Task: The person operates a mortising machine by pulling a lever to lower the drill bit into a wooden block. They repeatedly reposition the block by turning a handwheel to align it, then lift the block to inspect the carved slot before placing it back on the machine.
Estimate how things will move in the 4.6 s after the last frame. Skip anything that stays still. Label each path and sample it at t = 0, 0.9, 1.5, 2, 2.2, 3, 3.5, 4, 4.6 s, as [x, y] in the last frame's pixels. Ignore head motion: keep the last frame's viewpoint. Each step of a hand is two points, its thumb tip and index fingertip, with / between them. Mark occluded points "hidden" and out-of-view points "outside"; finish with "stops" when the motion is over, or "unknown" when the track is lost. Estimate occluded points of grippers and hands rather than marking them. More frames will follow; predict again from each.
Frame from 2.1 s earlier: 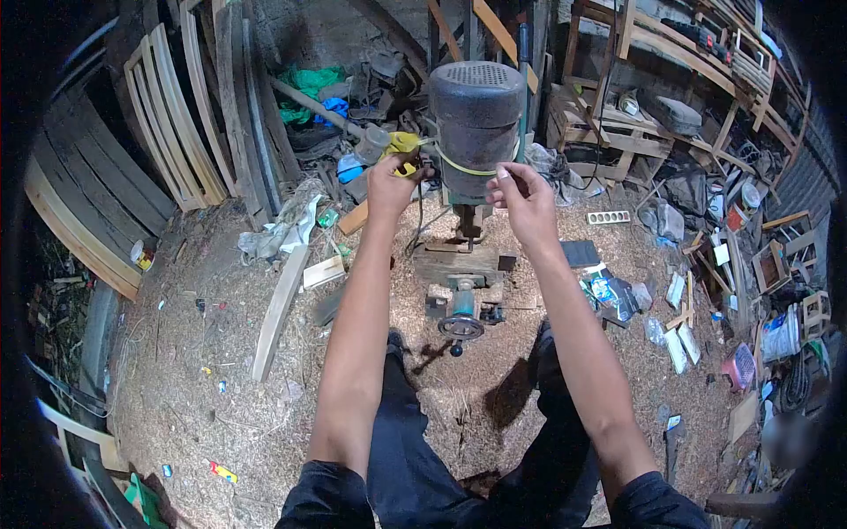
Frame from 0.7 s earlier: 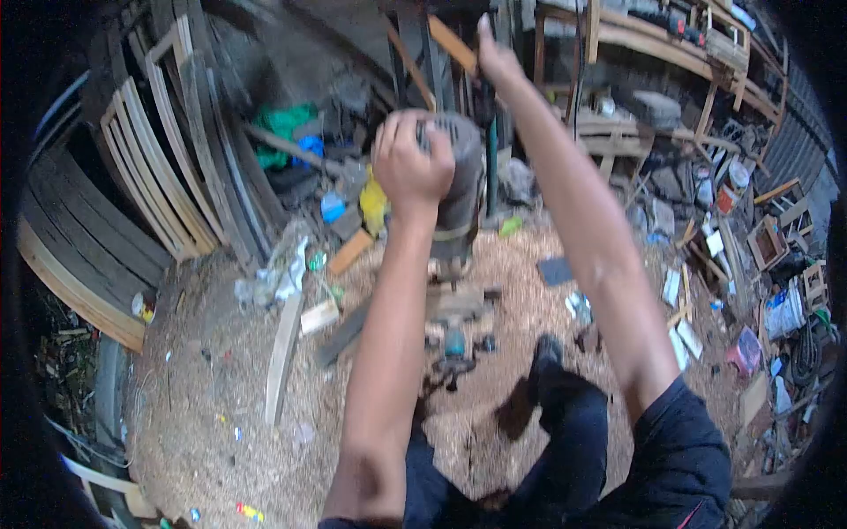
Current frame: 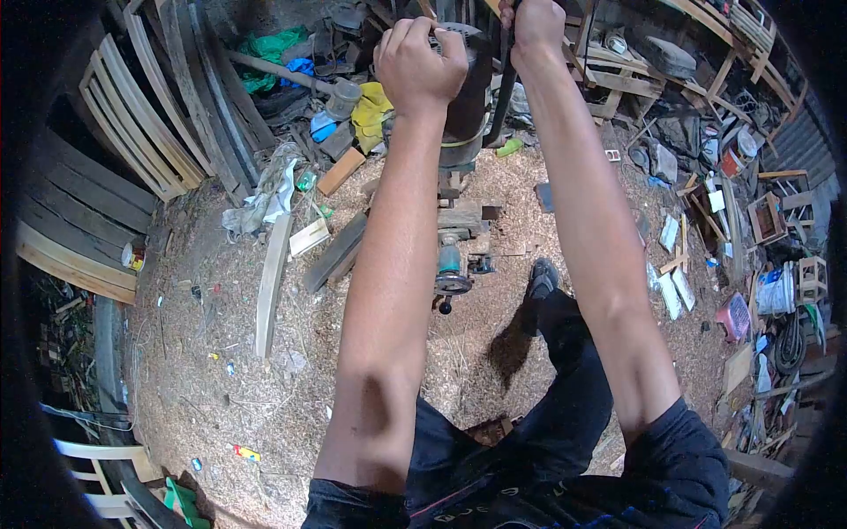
green machine lever with black grip: [508, 66] [526, 163] [507, 68] [496, 29] [497, 30] [498, 70] stops
left hand: [442, 31]/[435, 30] [443, 45]/[443, 43] [438, 28]/[436, 26] [437, 17]/[436, 16] [435, 17]/[435, 20] [408, 260]/[415, 264] [424, 274]/[424, 287] [429, 275]/[426, 285] [412, 279]/[422, 275]
right hand: outside [557, 163]/[525, 177] outside [492, 13]/[498, 14] [493, 19]/[498, 16] [457, 258]/[482, 226] [441, 309]/[462, 266] [458, 308]/[457, 267] [446, 294]/[458, 266]

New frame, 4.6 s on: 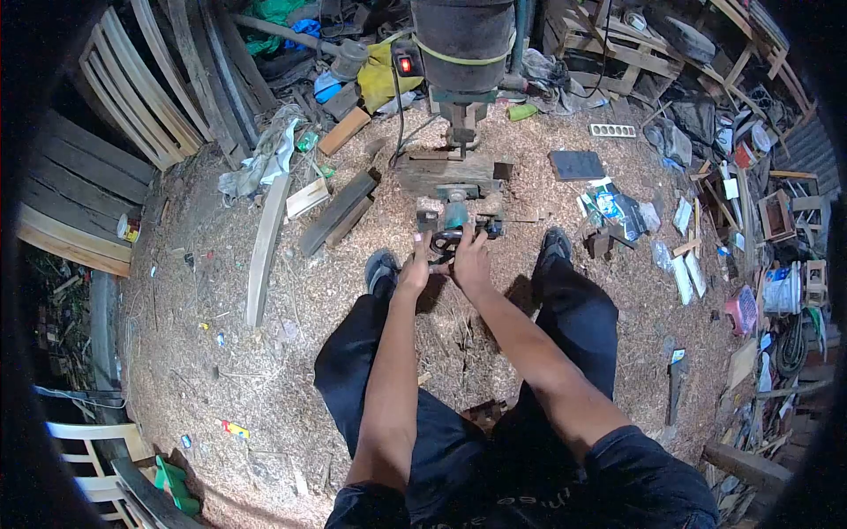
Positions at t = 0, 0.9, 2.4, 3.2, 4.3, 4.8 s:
green machine lever with black grip: [521, 26] [521, 26] outside [561, 27] [561, 30] outside
left hand: [417, 235]/[428, 233] [420, 272]/[427, 231] outside outside outside outside
right hand: [454, 255]/[469, 224] [462, 264]/[460, 224] outside outside [596, 1]/outside outside

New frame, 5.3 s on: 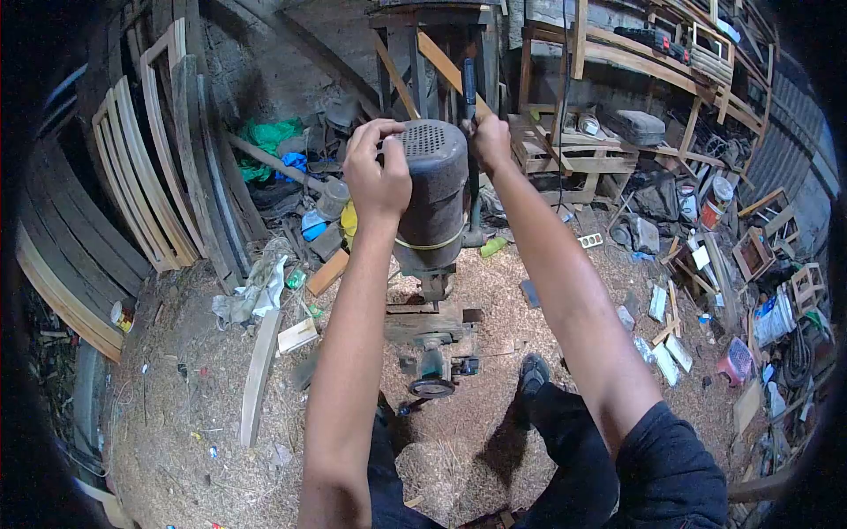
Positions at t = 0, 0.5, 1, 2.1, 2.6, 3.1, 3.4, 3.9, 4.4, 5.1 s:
green machine lever with black grip: [471, 132] [473, 177] [473, 177] [473, 177] [473, 177] [473, 130] [476, 119] [485, 180] [496, 289] [503, 181]
left hand: [390, 137]/[397, 127] [404, 390]/[396, 384] [406, 412]/[407, 414] [395, 386]/[389, 377] [389, 202]/[384, 179] [415, 113]/[409, 113] [421, 110]/[415, 114] [425, 137]/[417, 143] [426, 155]/[420, 158] [422, 141]/[417, 146]
right hand: [465, 123]/[474, 125] [470, 354]/[479, 331] [447, 415]/[447, 373] [446, 382]/[452, 356] [467, 206]/[485, 162] [461, 83]/[478, 63] [447, 36]/[468, 54] [497, 84]/[479, 113] [515, 312]/[501, 325] [490, 184]/[510, 147]

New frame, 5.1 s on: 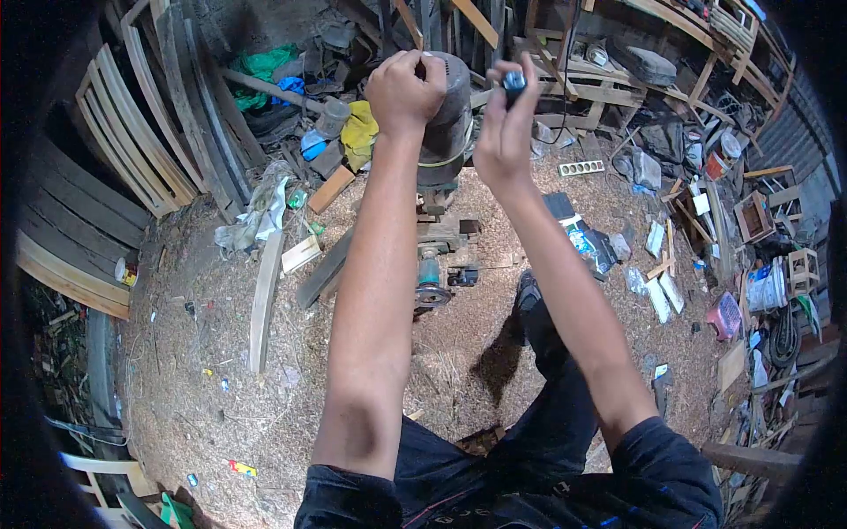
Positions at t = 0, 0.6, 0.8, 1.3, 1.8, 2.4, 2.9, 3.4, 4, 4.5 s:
green machine lever with black grip: [507, 93] [476, 48] [477, 54] [479, 99] [479, 99] [479, 99] [479, 99] [479, 99] [480, 66] [486, 86]
black crank handle: hidden hidden hidden [422, 318] [410, 314] [405, 315] [408, 319] [411, 352] hidden hidden
left hand: [428, 53]/[423, 59] [425, 32]/[421, 40] [424, 29]/[420, 38] [412, 300]/[393, 283] [414, 343]/[394, 318] [413, 346]/[388, 319] [412, 333]/[390, 315] [430, 56]/[418, 39] [435, 53]/[436, 50] [442, 60]/[436, 55]
right hand: [495, 93]/[515, 61] [483, 97]/[478, 57] [485, 109]/[480, 75] [447, 315]/[454, 280] [437, 339]/[442, 292] [434, 334]/[439, 290] [439, 332]/[440, 290] [495, 73]/[494, 71] outside outside/[477, 5]

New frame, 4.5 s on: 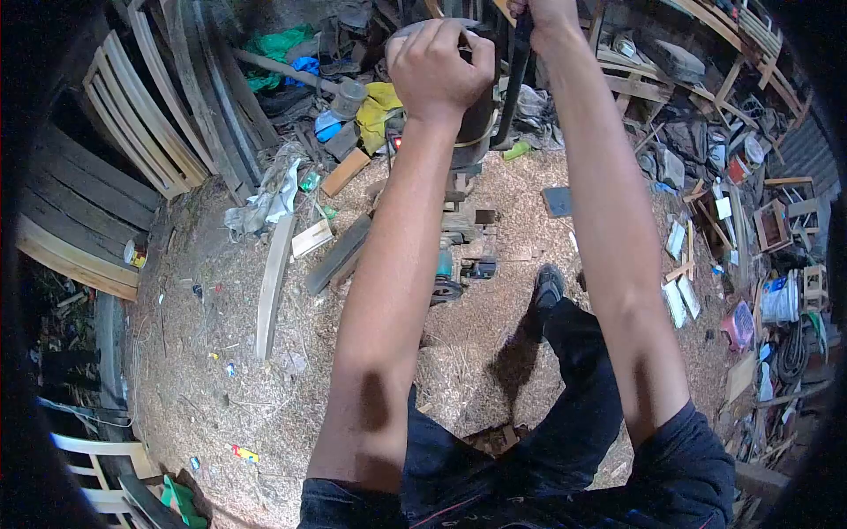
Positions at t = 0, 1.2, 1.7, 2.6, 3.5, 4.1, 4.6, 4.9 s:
green machine lever with black grip: [517, 66] [523, 184] [512, 212] [505, 32] [491, 83] stops
round metal handwheel: [443, 288] [443, 288] [443, 288] [443, 288] [433, 298] [428, 293] stops
left hand: [471, 31]/[464, 27] [474, 57]/[462, 56] [470, 54]/[459, 55] [467, 29]/[460, 24] [409, 291]/[389, 272] [420, 338]/[398, 309] stops
right hand: outside [543, 191]/[536, 213] [525, 259]/[524, 258] [506, 57]/[509, 16] [449, 320]/[459, 277] [438, 333]/[456, 280] [436, 333]/[450, 279] [436, 331]/[448, 280]

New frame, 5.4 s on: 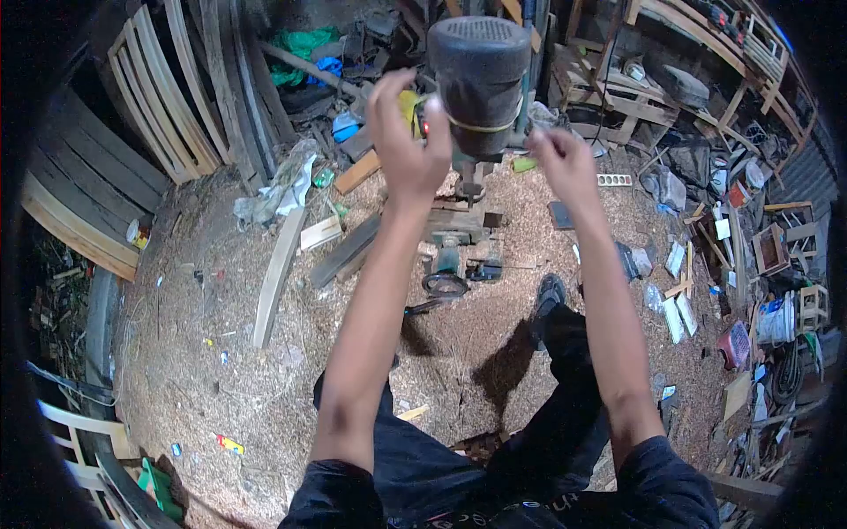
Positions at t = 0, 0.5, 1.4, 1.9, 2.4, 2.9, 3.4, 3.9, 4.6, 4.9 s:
green machine lever with black grip: [528, 60] [529, 42] [536, 69] [550, 86] [550, 93] [570, 110] [540, 154] [594, 164] [567, 75] [538, 76]
left hand: [433, 98]/[412, 76] [492, 29]/[491, 23] [488, 37]/[494, 35] [487, 45]/[495, 43] [487, 48]/[496, 47] [489, 52]/[494, 51] [491, 59]/[491, 60] [490, 62]/[496, 57] [489, 77]/[427, 48] [485, 65]/[427, 41]
right hand: [535, 135]/[534, 137] [515, 5]/[547, 19] outside outside/[547, 5] [576, 13]/[550, 16] [583, 73]/[556, 89] [570, 183]/[553, 191] [563, 178]/[552, 194] [544, 73]/[567, 51] [540, 21]/[557, 2]

